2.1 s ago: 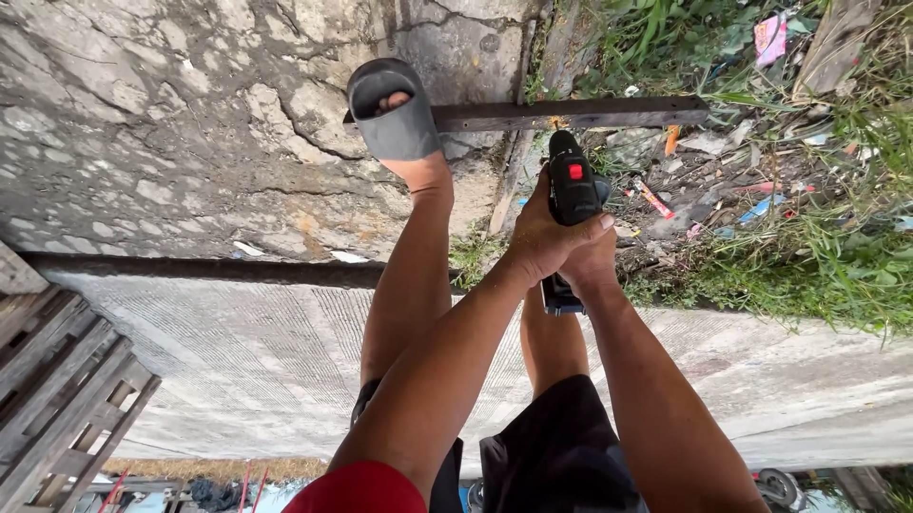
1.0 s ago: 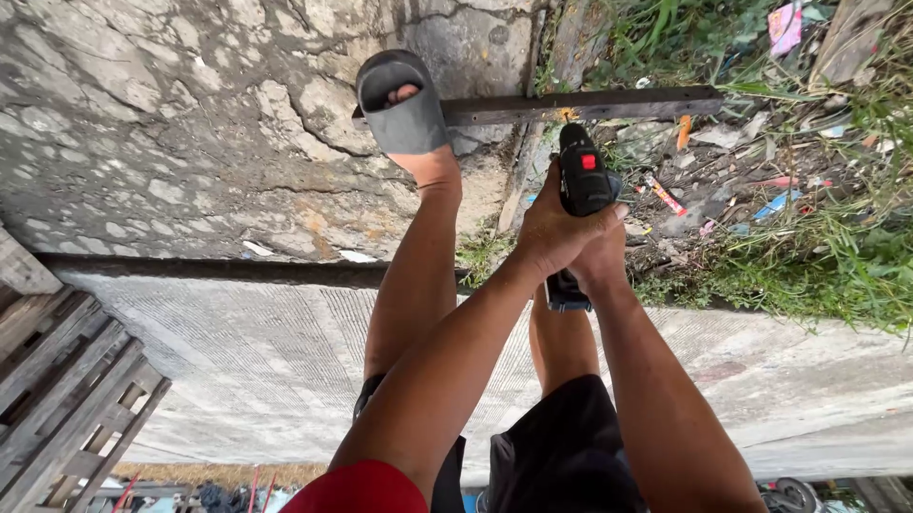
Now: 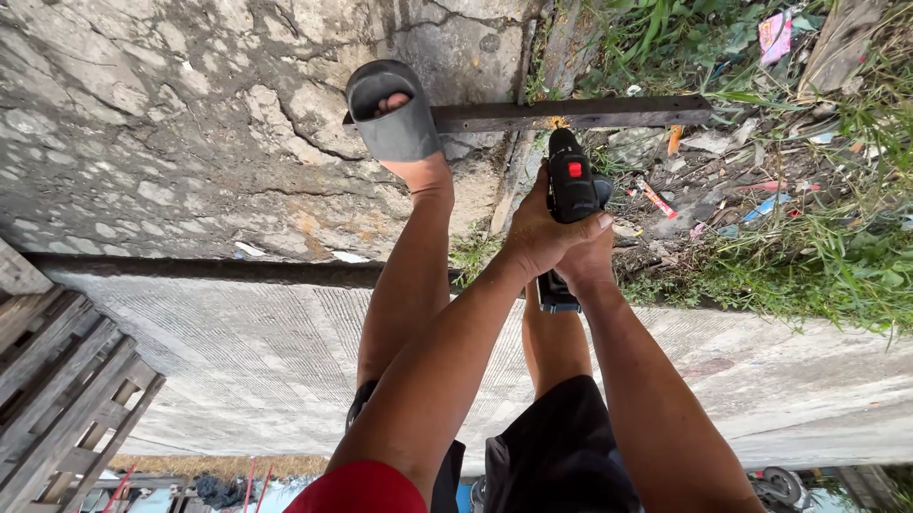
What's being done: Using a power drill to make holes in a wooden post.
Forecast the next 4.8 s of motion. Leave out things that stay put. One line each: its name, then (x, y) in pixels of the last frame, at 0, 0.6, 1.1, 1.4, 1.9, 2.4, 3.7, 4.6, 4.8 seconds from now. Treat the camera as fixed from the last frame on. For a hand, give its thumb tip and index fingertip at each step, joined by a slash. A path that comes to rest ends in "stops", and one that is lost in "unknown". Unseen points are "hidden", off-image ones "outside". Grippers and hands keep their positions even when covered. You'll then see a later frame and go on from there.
black and red cordless drill: (572, 184) (584, 194) (580, 180) (580, 183) (577, 185) (583, 205) (645, 196) (589, 210) (586, 203)
left hand: (608, 223)/(579, 168) (624, 239)/(587, 173) (618, 218)/(583, 164) (615, 222)/(576, 165) (611, 225)/(577, 166) (624, 256)/(583, 180) (662, 262)/(608, 184) (639, 261)/(563, 170) (632, 251)/(558, 166)
right hand: (541, 229)/(552, 208) (553, 220)/(559, 185) (546, 225)/(557, 205) (544, 227)/(554, 204) (543, 229)/(555, 210) (550, 249)/(561, 227) (629, 214)/(602, 203) (553, 245)/(569, 209) (551, 247)/(562, 217)

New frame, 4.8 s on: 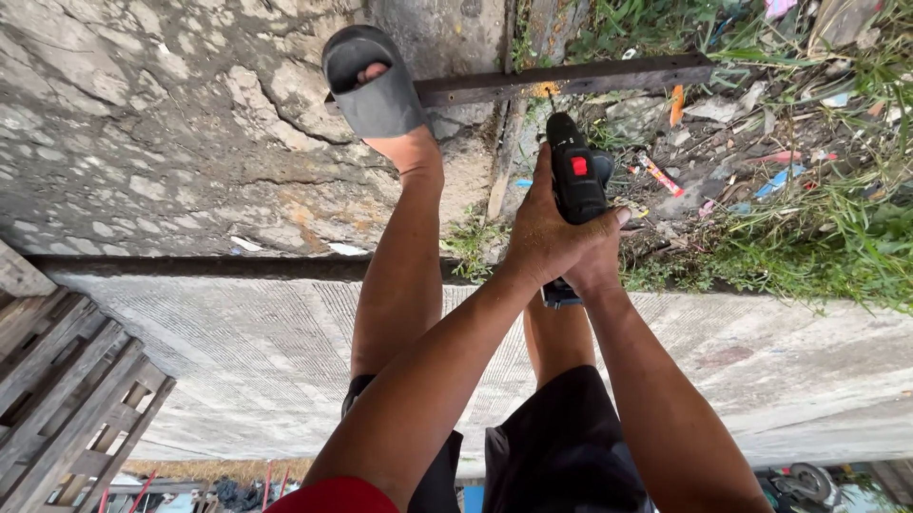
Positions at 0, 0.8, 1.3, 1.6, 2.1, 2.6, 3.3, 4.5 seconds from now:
black and red cordless drill: (578, 178) (604, 230) (602, 282) (606, 280) (609, 290) (614, 281) (565, 201) (554, 182)
dark brown wooden post: (522, 86) (522, 86) (568, 69) (462, 18) (552, 66) (520, 86) (508, 97) (508, 97)
left hand: (623, 221)/(545, 140) (495, 122)/(477, 75) (509, 52)/(494, 67) outside/(509, 6) (469, 81)/(482, 55) (446, 117)/(460, 92) (505, 161)/(520, 173) (537, 185)/(552, 177)
right hand: (546, 228)/(557, 197) (564, 257)/(571, 256) (575, 309)/(582, 305) (579, 305)/(589, 299) (584, 314)/(595, 305) (587, 304)/(598, 298) (539, 237)/(558, 222) (531, 221)/(551, 207)

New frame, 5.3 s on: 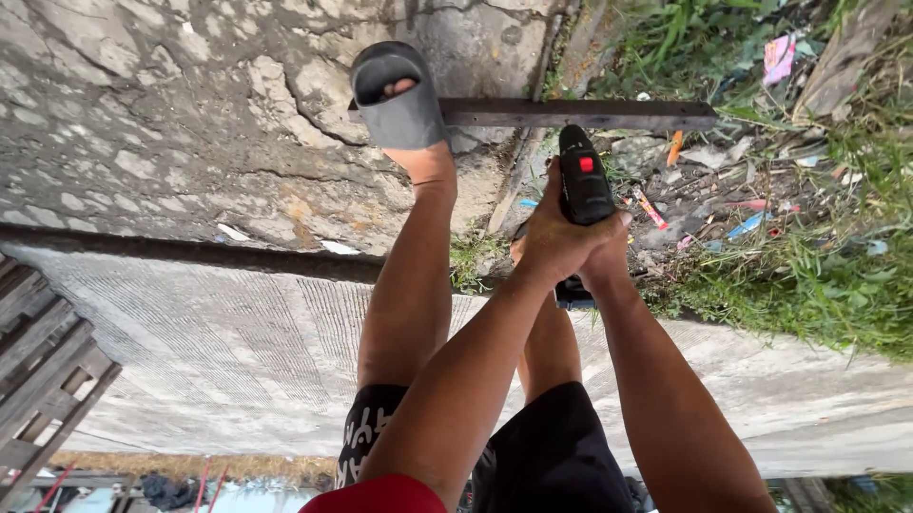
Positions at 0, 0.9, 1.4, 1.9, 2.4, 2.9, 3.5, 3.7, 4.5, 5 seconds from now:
black and red cordless drill: (585, 180) (591, 179) (589, 200) (588, 177) (589, 179) (587, 180) (582, 171) (600, 190) (715, 375) outside
dark brown wooden post: (536, 113) (536, 113) (536, 113) (536, 113) (536, 113) (536, 113) (536, 113) (536, 113) (635, 131) outside
left hand: (626, 220)/(567, 159) (635, 218)/(572, 144) (626, 244)/(564, 168) (626, 213)/(564, 145) (626, 218)/(560, 148) (626, 219)/(566, 145) (619, 212)/(560, 143) (631, 235)/(570, 157) (589, 143)/(588, 114) outside
right hand: (556, 228)/(567, 214) (565, 222)/(574, 197) (566, 227)/(572, 198) (569, 215)/(571, 202) (590, 205)/(575, 197) (580, 209)/(574, 200) (599, 207)/(577, 205) (575, 231)/(578, 211) (677, 387)/(681, 375) outside

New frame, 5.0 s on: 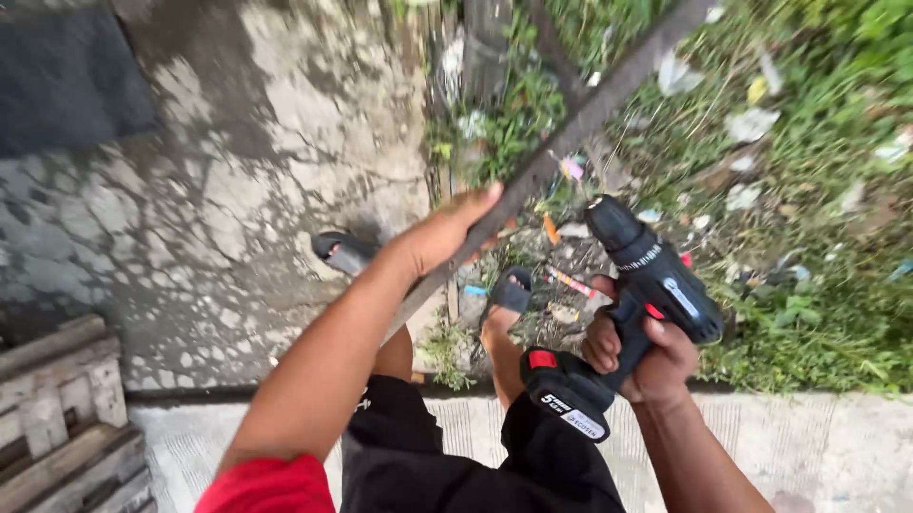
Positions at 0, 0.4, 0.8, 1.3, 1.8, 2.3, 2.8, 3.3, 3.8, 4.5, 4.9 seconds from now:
black and red cordless drill: (653, 292) (833, 429) outside hidden hidden hidden hidden hidden hidden hidden hidden
dark brown wooden post: (521, 188) (465, 125) outside hidden hidden hidden hidden hidden hidden hidden hidden
left hand: (492, 182)/(509, 225) (467, 274)/(442, 201) (225, 302)/(274, 201) unknown
right hand: (656, 332)/(600, 282) (796, 499)/(732, 349) outside/(532, 446) unknown

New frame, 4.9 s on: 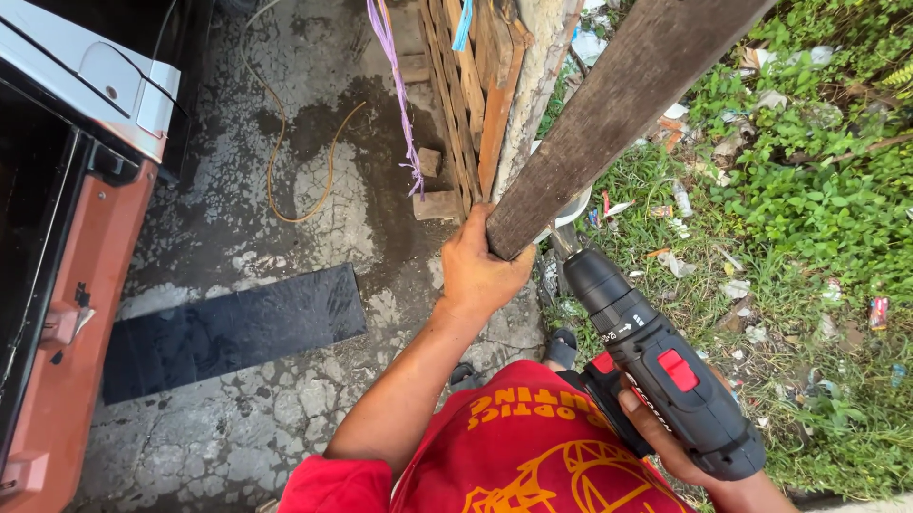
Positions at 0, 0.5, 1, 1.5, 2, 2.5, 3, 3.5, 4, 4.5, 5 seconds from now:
black and red cordless drill: (660, 368) (676, 375) (688, 382) (669, 354) (670, 343) (683, 361) (693, 376) (686, 382) (665, 346) (632, 322) (651, 336)
dark brown wooden post: (546, 185) (562, 185) (569, 187) (573, 194) (575, 186) (583, 188) (585, 190) (576, 192) (562, 200) (549, 189) (547, 179)
left hand: (530, 242)/(496, 204) (542, 238)/(515, 204) (551, 242)/(526, 206) (552, 254)/(535, 220) (556, 241)/(533, 212) (561, 239)/(538, 208) (559, 238)/(537, 209) (552, 240)/(529, 211) (546, 261)/(528, 229) (535, 246)/(509, 212) (533, 233)/(510, 202)
right hand: (624, 398)/(627, 373) (638, 403)/(642, 381) (649, 406)/(654, 385) (633, 377)/(634, 360) (636, 369)/(634, 344) (649, 386)/(651, 367) (657, 403)/(659, 384) (652, 406)/(655, 388) (634, 379)/(631, 345) (610, 354)/(610, 336) (622, 364)/(617, 339)

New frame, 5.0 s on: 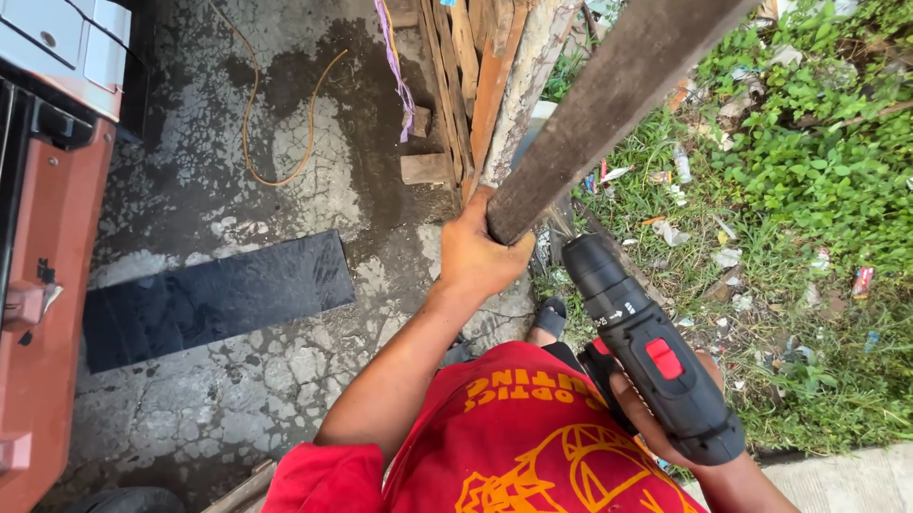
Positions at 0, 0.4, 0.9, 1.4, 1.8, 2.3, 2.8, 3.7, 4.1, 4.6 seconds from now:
black and red cordless drill: (649, 352) (655, 360) (650, 351) (655, 372) (656, 381) (638, 372) (650, 380) (644, 382) (650, 397) (641, 381)
dark brown wooden post: (545, 171) (541, 168) (527, 176) (526, 181) (543, 190) (530, 185) (510, 182) (497, 193) (524, 192) (528, 195)
left hand: (528, 231)/(503, 194) (522, 225)/(498, 193) (517, 234)/(486, 197) (516, 243)/(486, 196) (524, 251)/(500, 205) (517, 236)/(488, 208) (515, 242)/(492, 203) (506, 255)/(497, 218) (511, 255)/(486, 214) (514, 256)/(486, 221)
right hand: (617, 379)/(613, 353) (620, 386)/(621, 367) (615, 382)/(615, 357) (620, 396)/(617, 374) (622, 407)/(624, 385) (609, 401)/(606, 374) (618, 408)/(612, 379) (616, 408)/(613, 384) (618, 419)/(620, 397) (611, 409)/(609, 382)

